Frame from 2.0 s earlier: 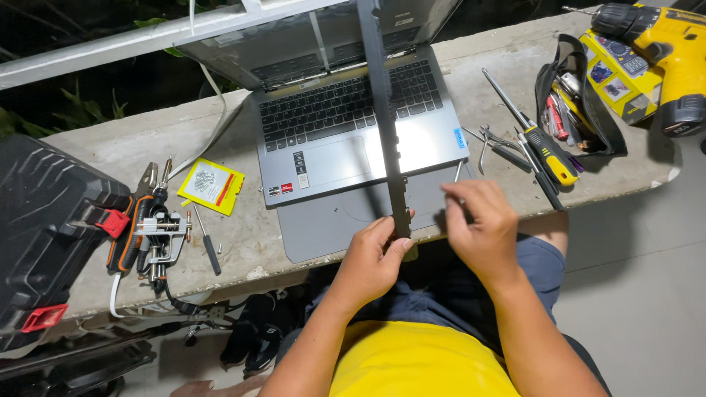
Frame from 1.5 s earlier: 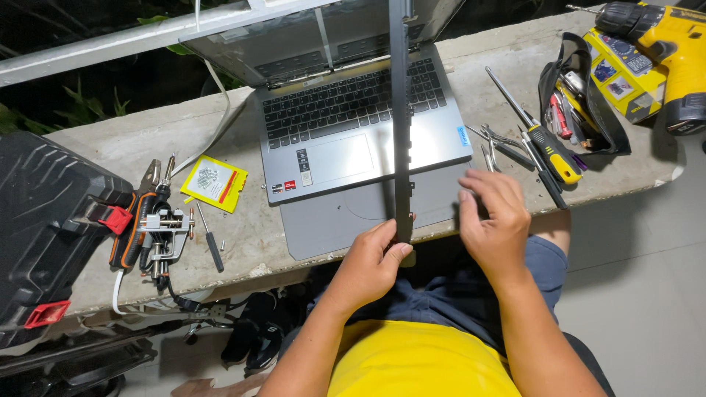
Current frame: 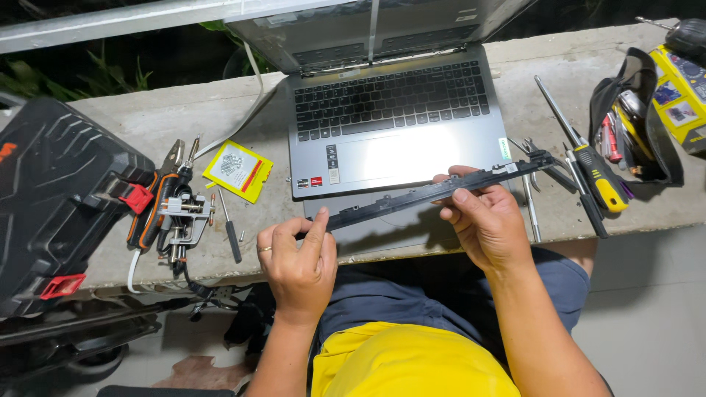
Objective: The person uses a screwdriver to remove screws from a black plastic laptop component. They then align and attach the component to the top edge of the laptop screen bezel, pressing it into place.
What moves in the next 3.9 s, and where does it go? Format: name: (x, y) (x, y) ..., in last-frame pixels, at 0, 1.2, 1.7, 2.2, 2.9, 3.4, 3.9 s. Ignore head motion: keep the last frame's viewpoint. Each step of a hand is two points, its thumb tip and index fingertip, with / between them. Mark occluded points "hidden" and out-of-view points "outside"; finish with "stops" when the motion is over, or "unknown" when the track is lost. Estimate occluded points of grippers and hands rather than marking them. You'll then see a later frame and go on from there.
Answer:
long black plastic hinge cover strip: (425, 194) (409, 129) stops
left hand: (314, 227)/(328, 211) (281, 178)/(286, 158) (404, 255)/(398, 216) (346, 247)/(313, 212) (350, 246)/(326, 208) (341, 228)/(314, 198) (298, 171)/(287, 157)
right hand: (456, 194)/(453, 171) (508, 143)/(511, 138) (392, 263)/(390, 222) (506, 211)/(523, 184) (510, 204)/(519, 178) (487, 182)/(504, 164) (481, 139)/(501, 122)

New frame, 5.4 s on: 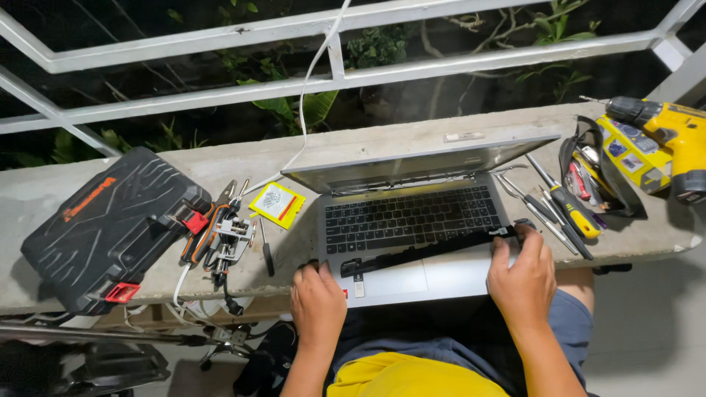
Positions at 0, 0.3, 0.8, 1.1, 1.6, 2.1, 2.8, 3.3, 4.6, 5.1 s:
long black plastic hinge cover strip: (432, 249) (432, 249) (432, 249) (432, 249) (432, 249) (432, 249) (432, 249) (432, 249) (416, 244) (401, 242)
left hand: (325, 267)/(319, 273) (328, 269)/(319, 274) (355, 269)/(343, 265) (419, 280)/(409, 254) (433, 281)/(425, 257) (473, 308)/(468, 266) (475, 329)/(472, 279) (474, 324)/(472, 282) (357, 246)/(359, 238) (342, 207)/(355, 200)
right hand: (501, 244)/(519, 229) (495, 251)/(516, 240) (486, 233)/(500, 222) (527, 193)/(514, 195) (506, 179)/(495, 170) (478, 231)/(487, 202) (402, 110)/(407, 67) (412, 105)/(408, 69) (480, 237)/(479, 230) (417, 191)/(398, 192)

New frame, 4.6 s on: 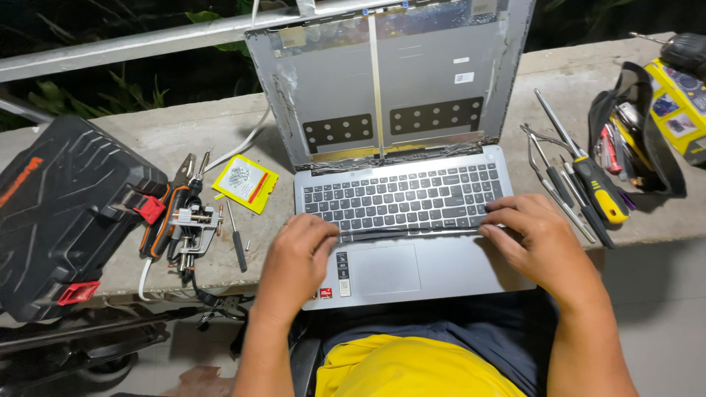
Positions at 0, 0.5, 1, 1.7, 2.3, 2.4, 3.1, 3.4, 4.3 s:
long black plastic hinge cover strip: (408, 233) (391, 228) stops
left hand: (337, 243)/(339, 233) (318, 193)/(334, 182) (323, 176)/(340, 159) (342, 166)/(354, 152) (350, 160)/(355, 149) (350, 159)/(355, 148) (341, 165)/(352, 156) (341, 188)/(358, 162) (341, 184)/(358, 157)
right hand: (485, 230)/(484, 220) (411, 169)/(387, 169) (401, 162)/(379, 154) (384, 154)/(377, 147) (385, 168)/(378, 157) (380, 171)/(374, 161) (370, 171)/(367, 172) (397, 170)/(385, 168) (400, 168)/(381, 160)

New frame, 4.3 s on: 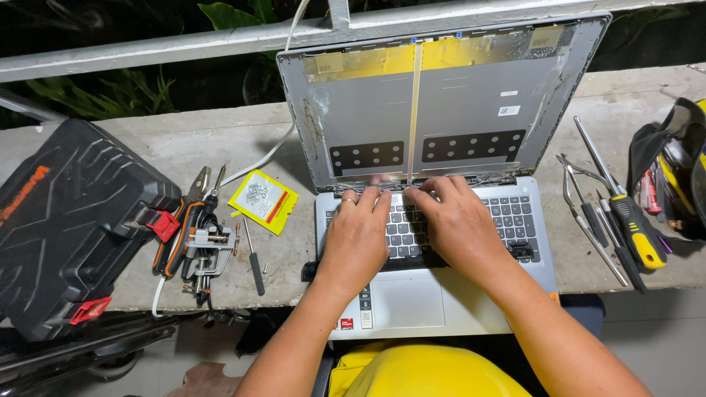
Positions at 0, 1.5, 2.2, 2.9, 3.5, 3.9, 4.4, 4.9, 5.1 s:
left hand: (369, 222)/(387, 193) (377, 185)/(377, 181) (369, 181)/(373, 173) (330, 194)/(331, 187) (317, 195)/(335, 187) (314, 206)/(337, 190) (315, 213)/(336, 197) (321, 215)/(337, 198) (322, 212)/(338, 198)
right hand: (431, 206)/(411, 196) (423, 196)/(417, 184) (399, 186)/(398, 184) (398, 182)/(401, 186) (399, 187)/(396, 188) (400, 191)/(395, 192) (401, 191)/(398, 190) (395, 186)/(391, 185) (399, 184)/(395, 183)

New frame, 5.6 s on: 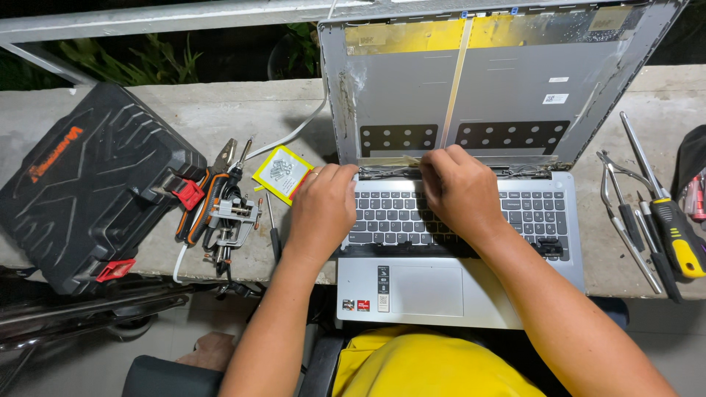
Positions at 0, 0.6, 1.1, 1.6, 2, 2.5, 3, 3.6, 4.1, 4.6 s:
left hand: (348, 182)/(356, 169) (350, 168)/(351, 164) (360, 175)/(370, 168) (388, 183)/(404, 176) (393, 182)/(410, 170) (403, 184)/(414, 169) (413, 174)/(408, 170) (420, 173)/(411, 171) stops
right hand: (429, 167)/(426, 164) (425, 168)/(420, 166) (428, 168)/(425, 163) (422, 165)/(429, 157) (441, 156)/(444, 152) (469, 190)/(462, 184) (448, 176)/(454, 168) (449, 173)/(451, 170) (450, 171)/(451, 168) (441, 172)/(445, 172)

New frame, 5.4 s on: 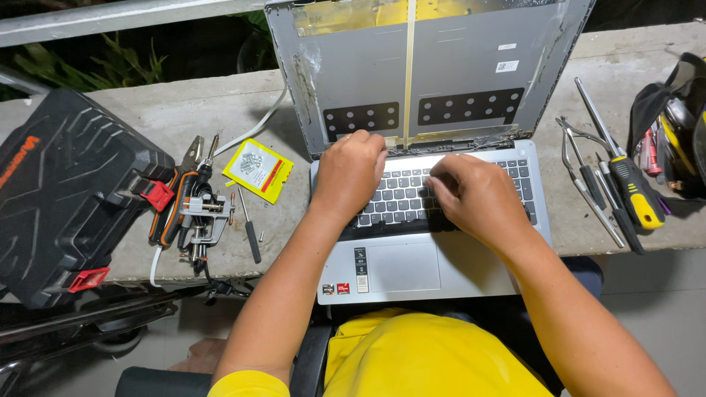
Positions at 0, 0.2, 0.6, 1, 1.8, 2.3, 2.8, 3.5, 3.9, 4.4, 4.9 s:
long black plastic hinge cover strip: (410, 227) (410, 227) (410, 227) (413, 227) (408, 225) (408, 207) (422, 160) (422, 154) (430, 161) (419, 185) (440, 156)
left hand: (382, 156)/(379, 152) (379, 153)/(376, 151) (361, 167)/(359, 163) (336, 222)/(336, 211) (328, 239)/(321, 221) (291, 230)/(294, 206) (310, 180)/(311, 167) (308, 170)/(306, 151) (377, 195)/(371, 160) (398, 221)/(412, 201) (400, 189)/(425, 174)
right hand: (435, 182)/(433, 178) (438, 182)/(435, 177) (472, 192)/(466, 186) (516, 212)/(508, 203) (509, 233)/(510, 216) (514, 205)/(514, 195) (536, 159)/(531, 147) (539, 143)/(537, 133) (540, 148)/(535, 136) (568, 158)/(545, 171) (555, 156)/(557, 141)

